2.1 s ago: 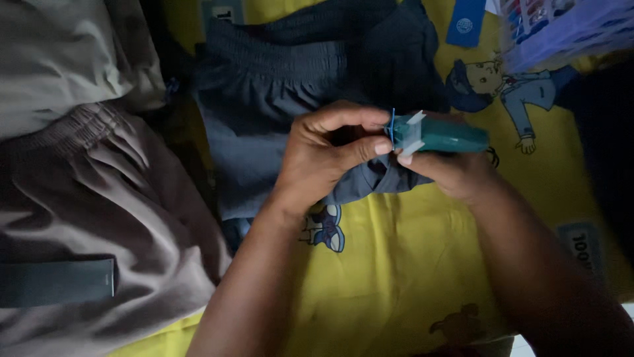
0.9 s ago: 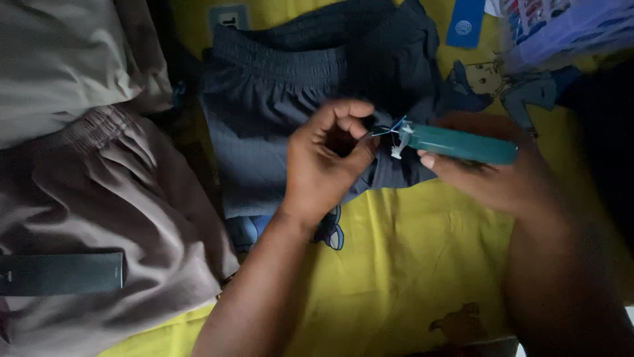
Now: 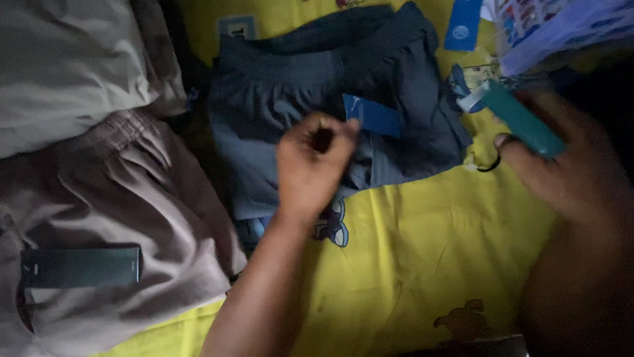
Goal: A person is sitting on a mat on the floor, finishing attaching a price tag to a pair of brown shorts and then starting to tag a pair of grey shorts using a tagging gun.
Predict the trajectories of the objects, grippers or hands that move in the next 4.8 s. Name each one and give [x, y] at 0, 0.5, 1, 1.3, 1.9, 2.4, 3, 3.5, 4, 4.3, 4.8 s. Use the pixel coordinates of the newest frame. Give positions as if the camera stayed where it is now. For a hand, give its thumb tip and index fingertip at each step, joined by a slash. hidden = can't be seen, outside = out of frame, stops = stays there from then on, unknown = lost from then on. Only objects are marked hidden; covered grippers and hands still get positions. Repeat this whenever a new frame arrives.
teal tagging gun: [517, 119] [531, 127] [543, 138] stops
grey shorts: [332, 109] [337, 114] [331, 116] [335, 115] [332, 105] [329, 110] [335, 107] [334, 142] [66, 224] [10, 270] [56, 236]
blue price tag: [372, 116] [373, 113] [373, 113] [384, 98] [396, 127] [381, 140] [381, 138] [406, 178] [156, 288] [89, 324] [89, 324]
left hand: [355, 126]/[345, 145] [259, 119]/[196, 79] [230, 96]/[217, 92] [251, 92]/[225, 95] [351, 134]/[351, 112] [307, 123]/[306, 85] [266, 97]/[241, 89] [228, 138]/[189, 94] outside outside [81, 248]/outside
right hand: [504, 141]/[508, 108] [550, 156]/[565, 91] [409, 72]/[428, 74] [428, 49]/[459, 25] [401, 106]/[396, 68] [385, 97]/[411, 82] [391, 59]/[393, 45] [404, 90]/[413, 66] [149, 179]/[166, 143] [75, 253]/outside [59, 281]/[42, 202]

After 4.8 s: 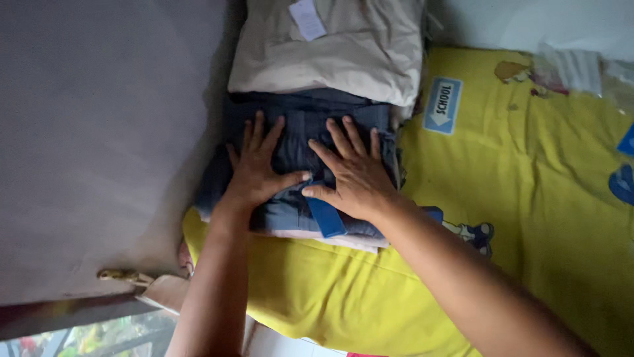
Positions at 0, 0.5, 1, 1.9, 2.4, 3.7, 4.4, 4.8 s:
left hand: [309, 177]/[282, 119] [306, 168]/[285, 116] [308, 186]/[283, 117] [292, 154]/[257, 114] [332, 210]/[308, 168] [595, 292]/[593, 236] outside [579, 176]/[574, 202]
right hand: [302, 187]/[311, 141] [326, 166]/[332, 164] [308, 189]/[314, 148] [321, 189]/[343, 132] [374, 221]/[378, 168] outside outside [577, 278]/[569, 257]

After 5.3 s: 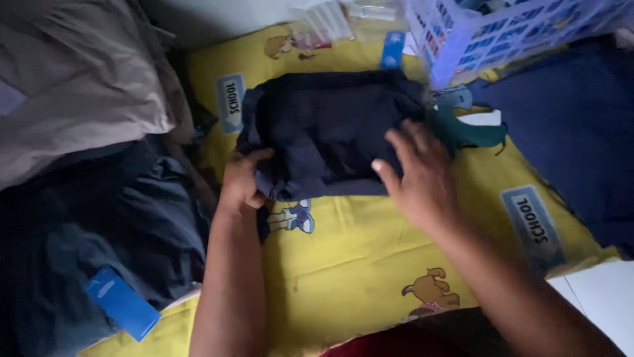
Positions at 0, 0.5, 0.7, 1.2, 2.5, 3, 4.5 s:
dark navy shorts: [332, 134] [305, 124] [306, 126] [304, 129] [322, 185] [327, 189] [328, 184]
left hand: [272, 180]/[270, 148] [265, 193]/[260, 148] [242, 160]/[235, 152] [266, 130]/[258, 134] [242, 111]/[244, 126] [248, 129]/[241, 116] [253, 149]/[260, 137]
right hand: [376, 164]/[388, 135] [362, 111]/[365, 91] [387, 111]/[399, 87] [363, 120]/[380, 94] [371, 115]/[377, 109] [369, 118]/[392, 96] [375, 67]/[383, 32]

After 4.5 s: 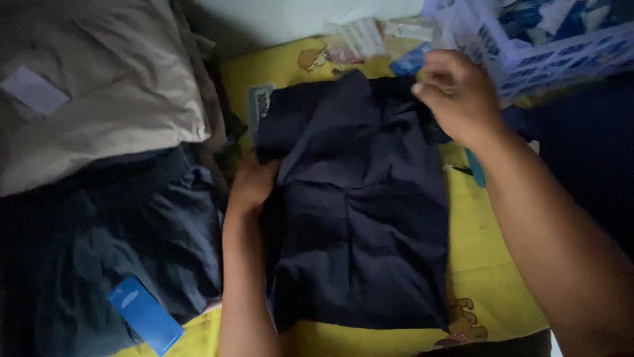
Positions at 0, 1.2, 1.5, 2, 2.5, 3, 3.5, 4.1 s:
dark navy shorts: [357, 203] [354, 138] [349, 136] [355, 138] [354, 127] [393, 133] [350, 168] [373, 120]
left hand: [282, 161]/[288, 149] [262, 136]/[280, 141] [308, 177]/[301, 146] [281, 153]/[278, 145] [283, 121]/[290, 120] [292, 132]/[284, 118] [296, 160]/[298, 138] [411, 169]/[397, 97]
right hand: [417, 89]/[427, 54] [399, 65]/[414, 35] [357, 204]/[349, 172] [343, 206]/[335, 153] [398, 102]/[385, 95] [429, 93]/[429, 65] [345, 259]/[322, 201] [414, 133]/[396, 104]

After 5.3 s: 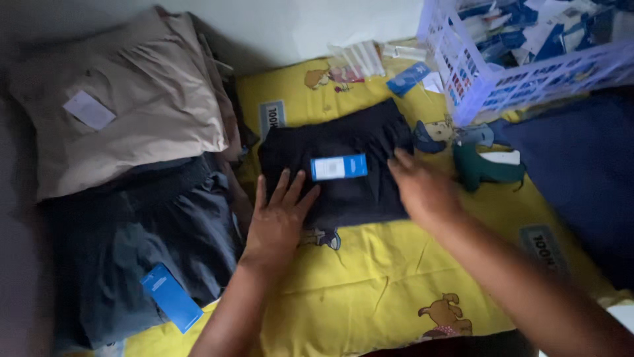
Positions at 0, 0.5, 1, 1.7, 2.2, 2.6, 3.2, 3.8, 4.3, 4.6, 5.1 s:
dark navy shorts: [337, 167] [336, 171] [346, 179] [296, 174] [166, 223] [158, 236] [166, 242] [164, 226] stops
purple-blue shorts: [580, 178] [580, 178] [580, 178] [580, 178] [580, 178] [580, 178] [580, 178] [580, 178] [580, 178] [580, 178] outside
left hand: [302, 219]/[318, 187] [318, 209]/[304, 173] [303, 178]/[284, 179] [208, 175]/[175, 154] [73, 239]/[22, 219] [131, 217]/[89, 186] [161, 228]/[109, 196] [281, 244]/[235, 197] [390, 237]/[355, 187] [422, 237]/[386, 183] [473, 253]/[452, 189]
right hand: [406, 178]/[389, 164] [365, 175]/[387, 137] [382, 161]/[393, 163] [338, 157]/[346, 152] [183, 232]/[203, 187] [138, 249]/[120, 190] [154, 255]/[149, 198] [286, 212]/[282, 177] [394, 233]/[398, 201] [507, 195]/[516, 173] [567, 185]/[570, 164]

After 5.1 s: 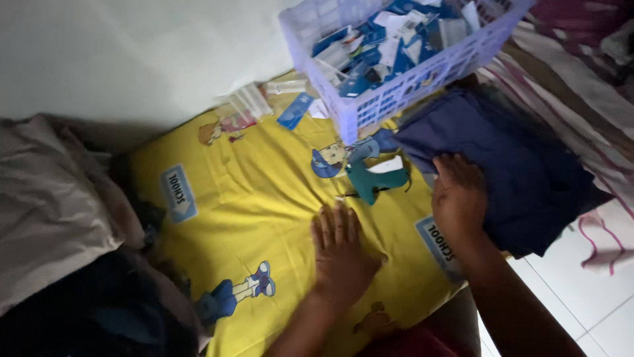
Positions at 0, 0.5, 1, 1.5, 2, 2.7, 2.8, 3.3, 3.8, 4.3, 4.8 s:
purple-blue shorts: [505, 169] [474, 190] [297, 233] [241, 251] [249, 239] [234, 251] [227, 249] [252, 275] [272, 285] [262, 280] [210, 186]
left hand: [387, 258]/[352, 209] [344, 194]/[386, 205] [254, 251]/[247, 241] [189, 259]/[182, 266] [219, 240]/[179, 238] [211, 248]/[208, 243] [215, 287]/[218, 283] outside/[268, 346] [247, 296]/[225, 313] [209, 286]/[209, 296] [106, 211]/[39, 210]
right hand: [439, 178]/[435, 159] [424, 242]/[410, 219] [343, 271]/[335, 249] [312, 233]/[309, 205] [300, 199]/[289, 175] [308, 207]/[304, 205] [329, 240]/[326, 234] [361, 296]/[354, 294] [336, 227]/[347, 199] [328, 200]/[323, 194] [300, 104]/[302, 70]

